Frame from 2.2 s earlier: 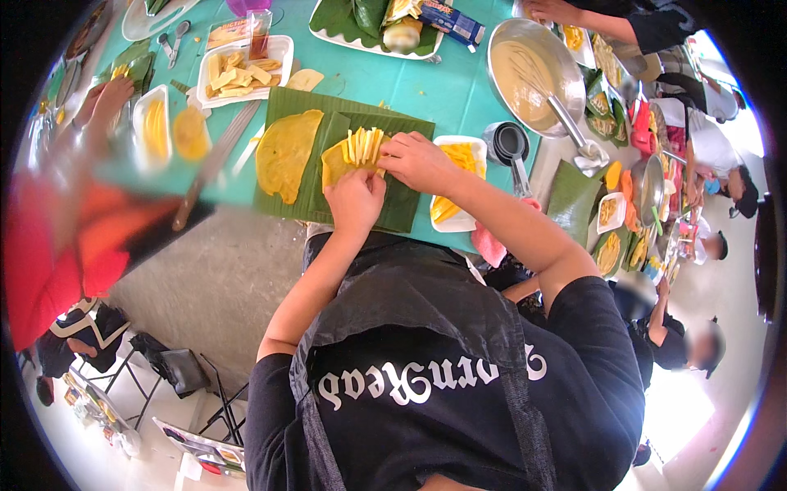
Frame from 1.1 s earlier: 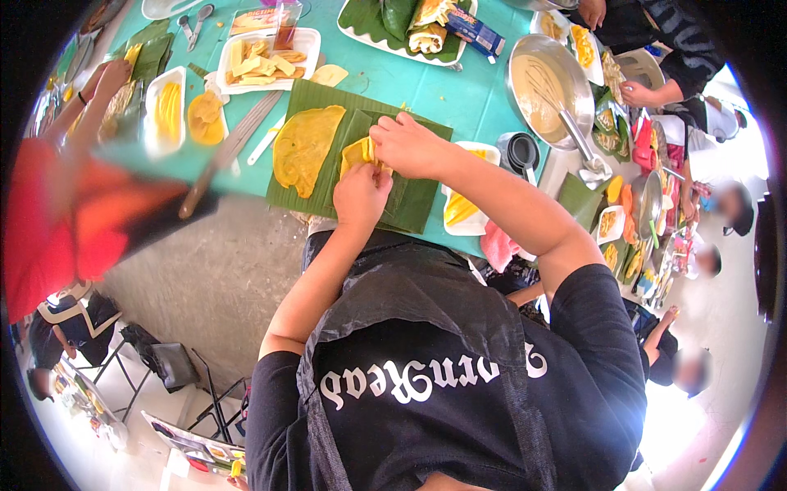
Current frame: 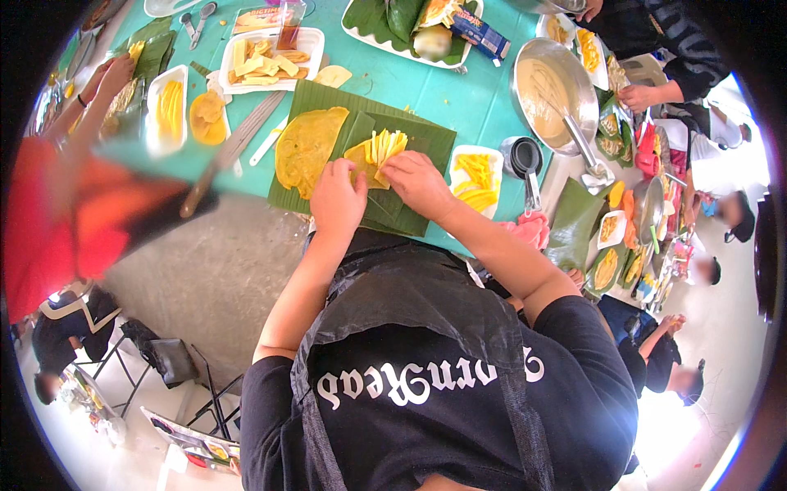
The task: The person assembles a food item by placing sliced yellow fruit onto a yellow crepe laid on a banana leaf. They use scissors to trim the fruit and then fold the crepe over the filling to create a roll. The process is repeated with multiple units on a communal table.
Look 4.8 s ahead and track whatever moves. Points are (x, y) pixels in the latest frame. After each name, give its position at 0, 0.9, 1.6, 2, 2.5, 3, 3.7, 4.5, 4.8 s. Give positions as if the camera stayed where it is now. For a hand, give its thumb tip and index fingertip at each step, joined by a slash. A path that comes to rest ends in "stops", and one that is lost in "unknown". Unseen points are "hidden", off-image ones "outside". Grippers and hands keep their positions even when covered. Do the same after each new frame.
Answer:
yellow crepe filled with mango strips: (375, 156) (377, 154) (375, 157) (383, 156) (389, 159) (388, 169) (386, 165) (379, 160) (387, 159)
left hand: (363, 175)/(351, 168) (372, 177)/(369, 169) (347, 183)/(355, 174) (363, 180)/(372, 176) (374, 166)/(386, 168) (376, 168)/(393, 173) (377, 169)/(392, 168) (365, 178)/(362, 161) (377, 162)/(386, 144)
right hand: (392, 182)/(386, 172) (388, 182)/(383, 172) (390, 184)/(382, 174) (389, 182)/(385, 176) (399, 168)/(392, 164) (404, 172)/(404, 159) (387, 176)/(399, 166) (391, 177)/(396, 169) (393, 177)/(396, 167)

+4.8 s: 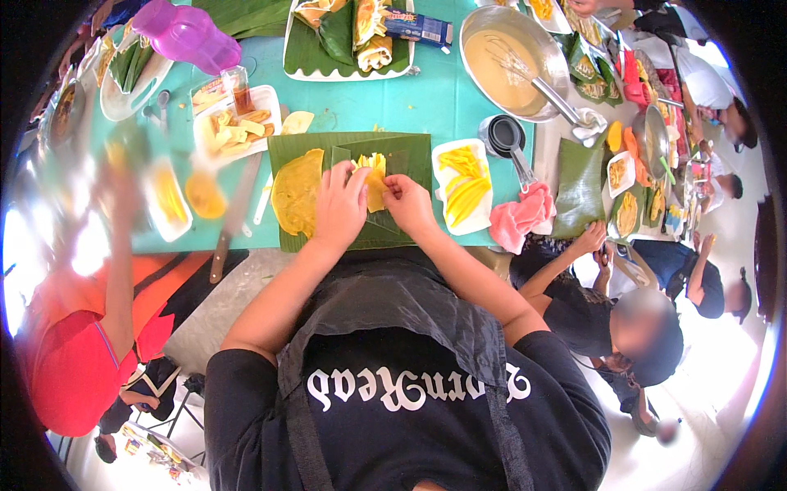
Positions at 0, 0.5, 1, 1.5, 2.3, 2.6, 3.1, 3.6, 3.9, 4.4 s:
left hand: (364, 188)/(366, 169) (375, 183)/(386, 175) (365, 191)/(378, 179) (369, 191)/(387, 173) (365, 201)/(358, 189) (365, 203)/(359, 192) (369, 206)/(362, 197) (369, 206)/(367, 202) (368, 204)/(372, 202) (365, 207)/(358, 211)
right hand: (387, 193)/(387, 182) (384, 197)/(387, 184) (393, 200)/(402, 188) (377, 204)/(388, 192) (374, 202)/(386, 196) (377, 198)/(381, 198) (379, 198)/(380, 206) (381, 197)/(378, 210) stops

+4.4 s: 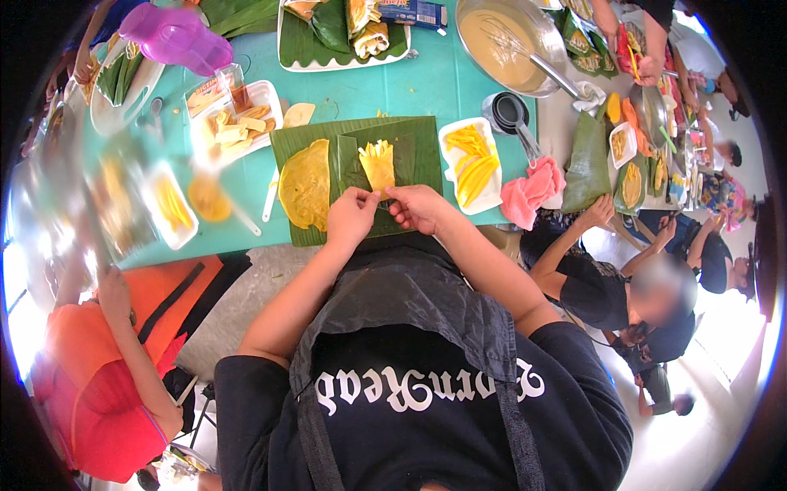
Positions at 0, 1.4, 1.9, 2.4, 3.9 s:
left hand: (374, 194)/(367, 199) (369, 173)/(360, 167) (371, 173)/(362, 169) (368, 167)/(366, 169) (369, 165)/(356, 158)
right hand: (387, 189)/(388, 201) (384, 176)/(396, 169) (381, 178)/(392, 172) (381, 172)/(390, 168) (381, 159)/(394, 146)

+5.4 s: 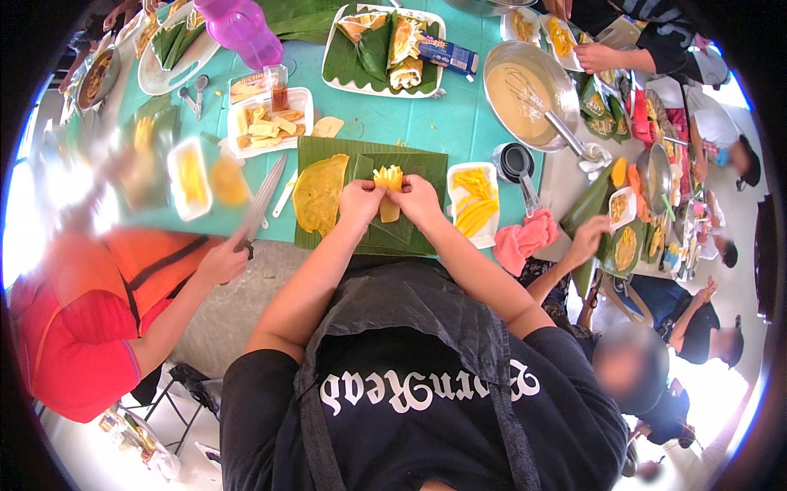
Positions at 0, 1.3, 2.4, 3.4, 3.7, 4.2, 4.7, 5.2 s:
yellow crepe filled with mango strips: (389, 190) (385, 181) (391, 172) (389, 158) (388, 156) (392, 151) (374, 145) (364, 139)
left hand: (382, 189)/(374, 187) (386, 188)/(392, 172) (385, 169)/(402, 143) (352, 144)/(368, 114) (350, 143)/(368, 114) (359, 150)/(377, 119) (361, 143)/(374, 116) (368, 142)/(382, 113)
right hand: (387, 192)/(397, 185) (395, 192)/(397, 169) (408, 203)/(419, 173) (413, 180)/(429, 164) (419, 166)/(428, 153) (424, 152)/(434, 137) (417, 157)/(423, 152) (384, 177)/(405, 134)

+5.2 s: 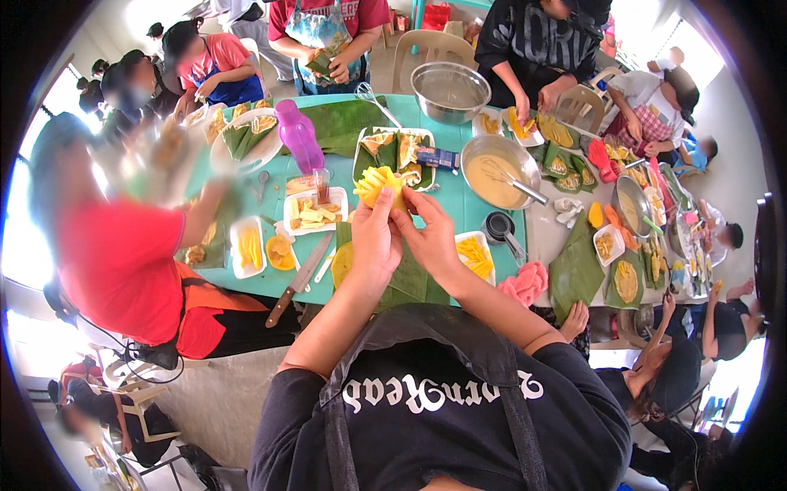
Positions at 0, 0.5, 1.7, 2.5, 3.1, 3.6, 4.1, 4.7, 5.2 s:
yellow crepe filled with mango strips: (382, 191) (388, 193) (451, 217) (456, 228) (424, 255) (412, 266) stops
left hand: (384, 189)/(391, 177) (389, 192)/(394, 179) (443, 212)/(450, 202) (444, 248)/(454, 233) (416, 269)/(424, 253) (405, 276)/(406, 259) (402, 278)/(396, 263) (394, 275)/(394, 263) (446, 308)/(448, 302)
right hand: (396, 215)/(405, 190) (393, 215)/(402, 196) (443, 232)/(447, 219) (450, 249)/(458, 236) (425, 267)/(424, 256) (414, 277)/(414, 273) (412, 280)/(418, 276) (428, 290)/(432, 289) (442, 337)/(441, 334)

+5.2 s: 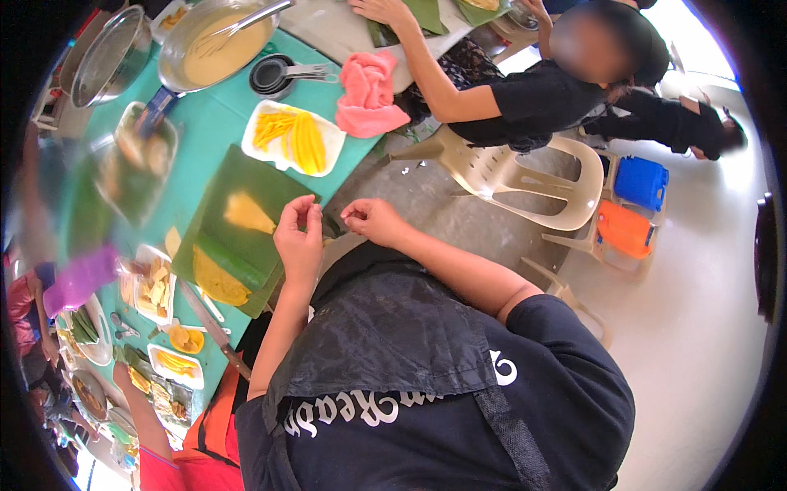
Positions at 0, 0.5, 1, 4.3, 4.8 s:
small banana leaf scrap: hidden (412, 144) (412, 144) hidden (383, 195)
left hand: (313, 208)/(309, 199) (402, 219)/(395, 209) (387, 238)/(382, 231) (259, 289)/(231, 281) (314, 239)/(305, 237)
right hand: (347, 223)/(344, 219) (422, 229)/(417, 225) (420, 228)/(415, 223) (371, 137)/(376, 134) (389, 196)/(372, 186)

